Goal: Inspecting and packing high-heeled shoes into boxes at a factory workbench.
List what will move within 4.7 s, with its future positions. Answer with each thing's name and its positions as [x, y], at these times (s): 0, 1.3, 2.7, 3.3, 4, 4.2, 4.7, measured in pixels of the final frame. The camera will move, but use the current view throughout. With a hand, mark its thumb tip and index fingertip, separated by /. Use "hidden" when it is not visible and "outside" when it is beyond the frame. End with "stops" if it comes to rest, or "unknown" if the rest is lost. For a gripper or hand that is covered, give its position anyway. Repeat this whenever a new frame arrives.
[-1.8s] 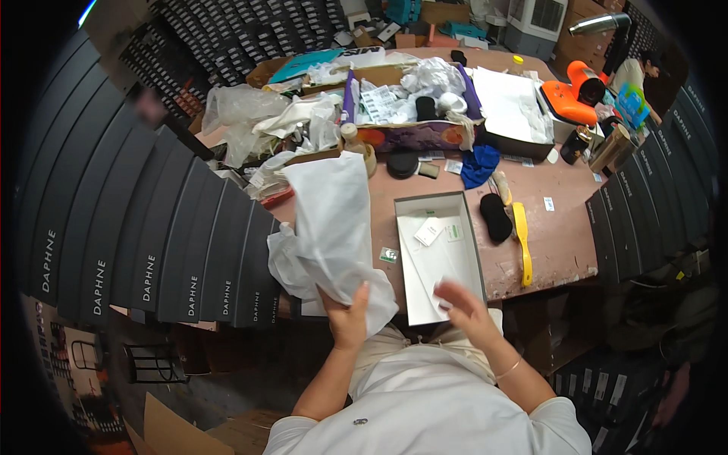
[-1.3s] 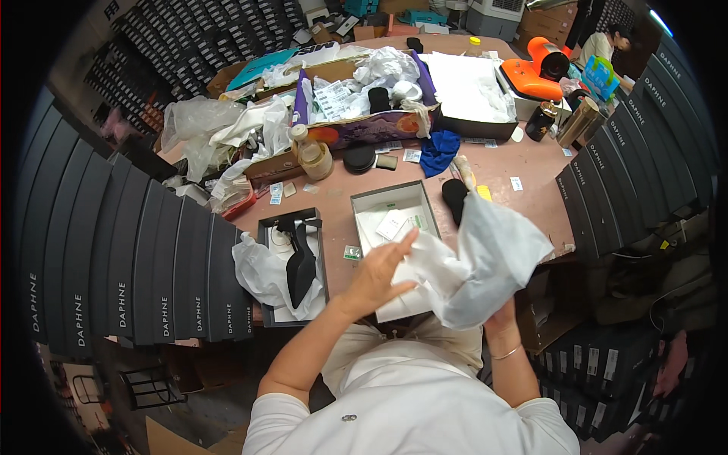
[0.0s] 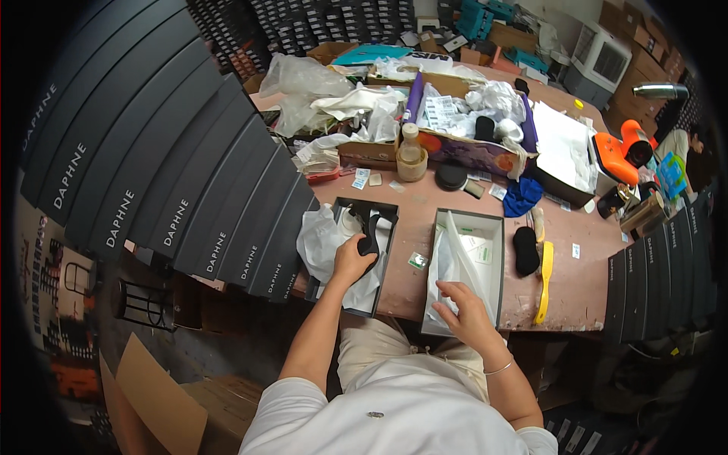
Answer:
black high-heeled shoe: [366, 233] [455, 290] [399, 337] [427, 296] [448, 252] [429, 271] [454, 259]
white translucent shoe bag: [325, 241] [341, 262] [357, 225] [370, 235] [440, 238] [424, 263] [452, 262]
left hand: [373, 257]/[362, 237] [325, 222]/[321, 208] [332, 226]/[338, 220] [387, 257]/[393, 244] [425, 314]/[441, 299] [432, 329]/[451, 320] [418, 364]/[421, 321]
right hand: [441, 304]/[445, 282] [484, 357]/[456, 302] [463, 351]/[401, 331] [485, 299]/[446, 294] [485, 264]/[460, 247] [454, 281]/[445, 260] [424, 301]/[435, 270]

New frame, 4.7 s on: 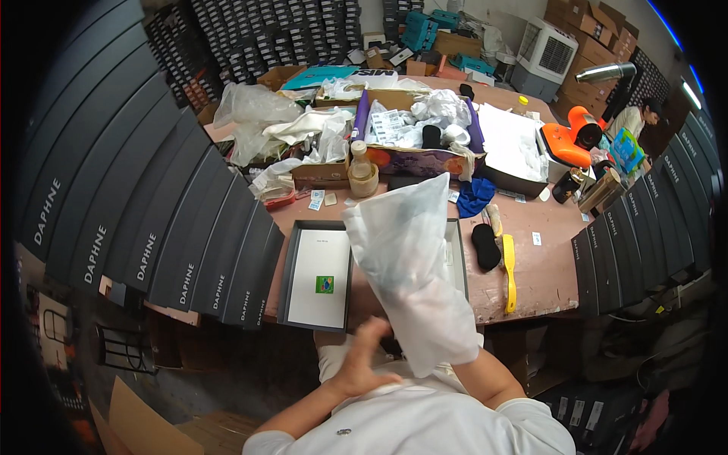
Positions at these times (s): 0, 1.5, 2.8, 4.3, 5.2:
white translucent shoe bag: [409, 267] [425, 277] hidden hidden hidden
gray shoebox base: [454, 259] [454, 259] [417, 293] [549, 272] [549, 272]
gray DAPHNE shoebox lid: [318, 276] [324, 254] [412, 293] [574, 269] [574, 269]
left hand: [395, 369]/[390, 328] [329, 297]/[325, 287] [391, 324]/[379, 306] [389, 346]/[390, 325] [367, 303]/[375, 297]
right hand: [389, 309]/[394, 278] [431, 280]/[442, 251] [441, 312]/[451, 291] unknown

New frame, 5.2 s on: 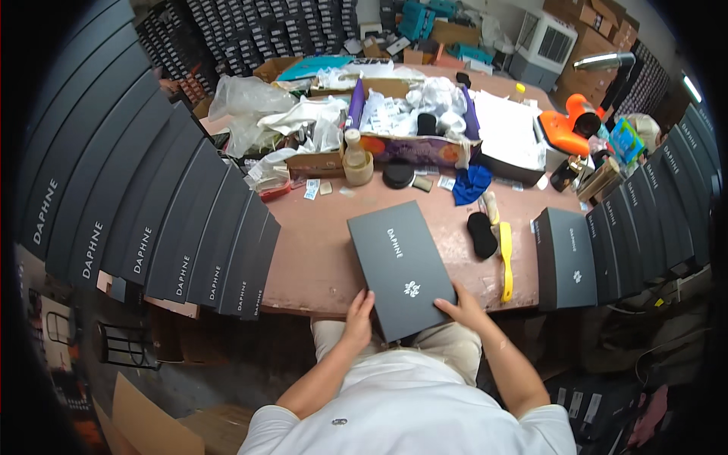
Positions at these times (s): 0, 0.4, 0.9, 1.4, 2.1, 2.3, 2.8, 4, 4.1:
gray shoebox base: [395, 276] [420, 272] [421, 265] stops
gray DAPHNE shoebox lid: [403, 268] [422, 265] [388, 247] [314, 277] stops
black ankle-strap high-heeled shoe: hidden hidden hidden hidden [371, 241] [344, 237] [355, 242] [361, 285] [363, 282]
white translucent shoe bag: hidden hidden [434, 247] [428, 253] [367, 231] [336, 225] [358, 286] [317, 238] [317, 238]
left hand: [365, 290]/[373, 284] [381, 279]/[383, 271] [311, 271]/[317, 249] [422, 286]/[422, 271] [358, 271]/[389, 277] [330, 271]/[361, 278] [334, 294]/[348, 281] [337, 277]/[370, 277] [336, 275]/[368, 277]
right hand: [441, 298]/[452, 288] [464, 272]/[457, 279] [395, 289]/[390, 274] [434, 254]/[437, 236] [409, 291]/[405, 280] [423, 267]/[424, 243] [406, 305]/[406, 282] [403, 272]/[406, 256] [413, 263]/[417, 248]

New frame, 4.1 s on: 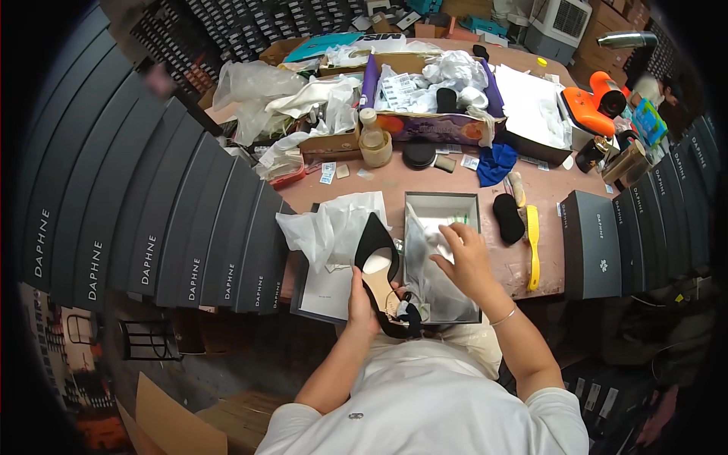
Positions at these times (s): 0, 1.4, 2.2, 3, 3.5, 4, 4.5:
black ankle-strap high-heeled shoe: [382, 276] [400, 267] [402, 283] [392, 304] [382, 306] [385, 293] [398, 296]
white crumpled paper wad: [438, 241] [429, 225] stops
white toe insert: [378, 260] [456, 248] [456, 248] [456, 248] [456, 248] [445, 244] [408, 284]
left hand: [354, 270]/[388, 270] [368, 256]/[397, 251] [357, 239]/[373, 228] [366, 265]/[382, 251] [350, 285]/[358, 270] [358, 264]/[389, 265] [365, 274]/[399, 271]
right hand: [434, 256]/[439, 240] [391, 274]/[393, 233] [370, 291]/[386, 279] [372, 343]/[380, 315] [348, 297]/[354, 287] [436, 258]/[437, 248] [414, 314]/[422, 305]

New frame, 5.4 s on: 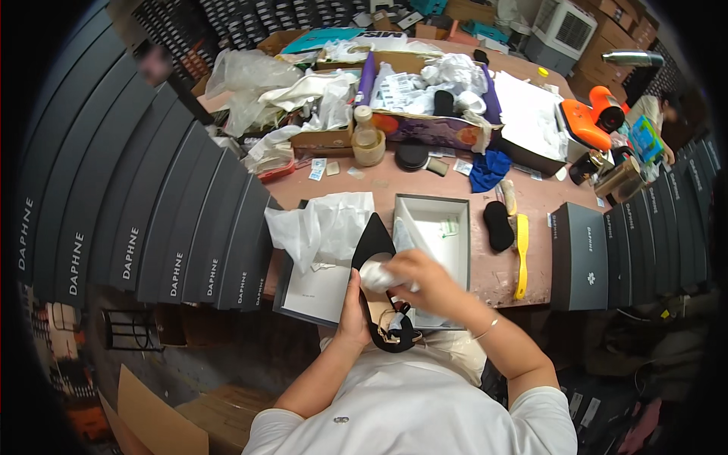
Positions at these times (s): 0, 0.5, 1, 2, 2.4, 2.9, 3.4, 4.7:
black ankle-strap high-heeled shoe: [380, 284] [380, 295] [335, 286] [345, 233] stops
black ankle-strap high-heeled shoe: hidden hidden hidden [417, 232] [399, 215] [358, 236] [375, 244] [420, 263]
white translucent shoe bag: [409, 245] [409, 245] [402, 271] [422, 227] [408, 220] [366, 231] [346, 259] [440, 257]
white crumpled paper wad: [379, 275] [378, 275] [366, 256] [342, 220] stops
left hand: [351, 269]/[386, 271] [360, 282]/[389, 287] [349, 272]/[379, 258] [430, 288]/[416, 248] [413, 230]/[382, 198] [312, 239]/[330, 210] [294, 254]/[322, 226] [392, 241]/[441, 254]
right hand: [397, 284]/[390, 266] [371, 284]/[383, 229] [414, 303]/[419, 283] [418, 257]/[413, 249] [430, 251]/[423, 242] [454, 239]/[461, 217] [438, 281]/[435, 263] [440, 353]/[436, 323]

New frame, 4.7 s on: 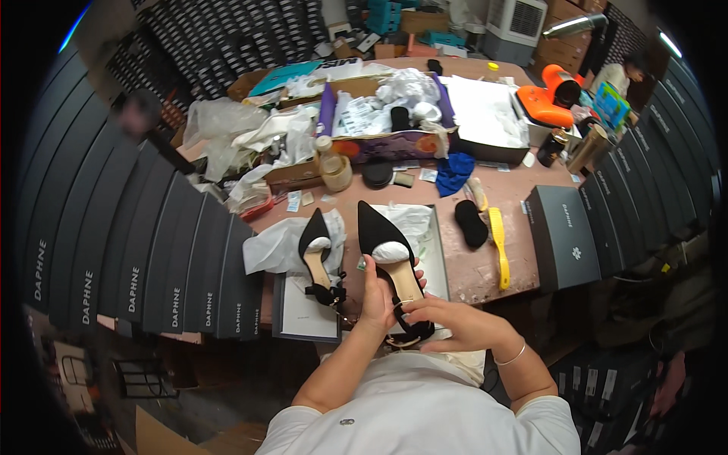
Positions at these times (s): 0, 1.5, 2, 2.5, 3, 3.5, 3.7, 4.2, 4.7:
black ankle-strap high-heeled shoe: [392, 271] [359, 285] [348, 309] [363, 316] [373, 324] [381, 304] [367, 308] [365, 304] [366, 297]
white translucent shoe bag: [409, 225] [409, 225] [409, 225] [409, 225] [409, 225] [409, 225] [409, 225] [409, 272] [411, 274]
white crumpled paper wad: [390, 253] [413, 265] [413, 265] [413, 265] [413, 265] [413, 265] hidden hidden hidden
white toe insert: hidden hidden hidden hidden hidden [382, 297] [365, 301] [361, 292] [365, 286]
left hand: [362, 255]/[412, 259] [332, 290]/[360, 279] [311, 268]/[333, 270] [336, 275]/[357, 275] [344, 305]/[384, 312] [371, 304]/[378, 294] [370, 311]/[376, 300] [351, 296]/[378, 299] [348, 285]/[382, 290]
right hand: [423, 350]/[413, 323] [330, 291]/[347, 285] [321, 306]/[327, 303] [362, 350]/[358, 320] [425, 252]/[425, 248] [384, 298]/[387, 295] [398, 286]/[402, 271] [417, 291]/[414, 279] [419, 283]/[420, 273]

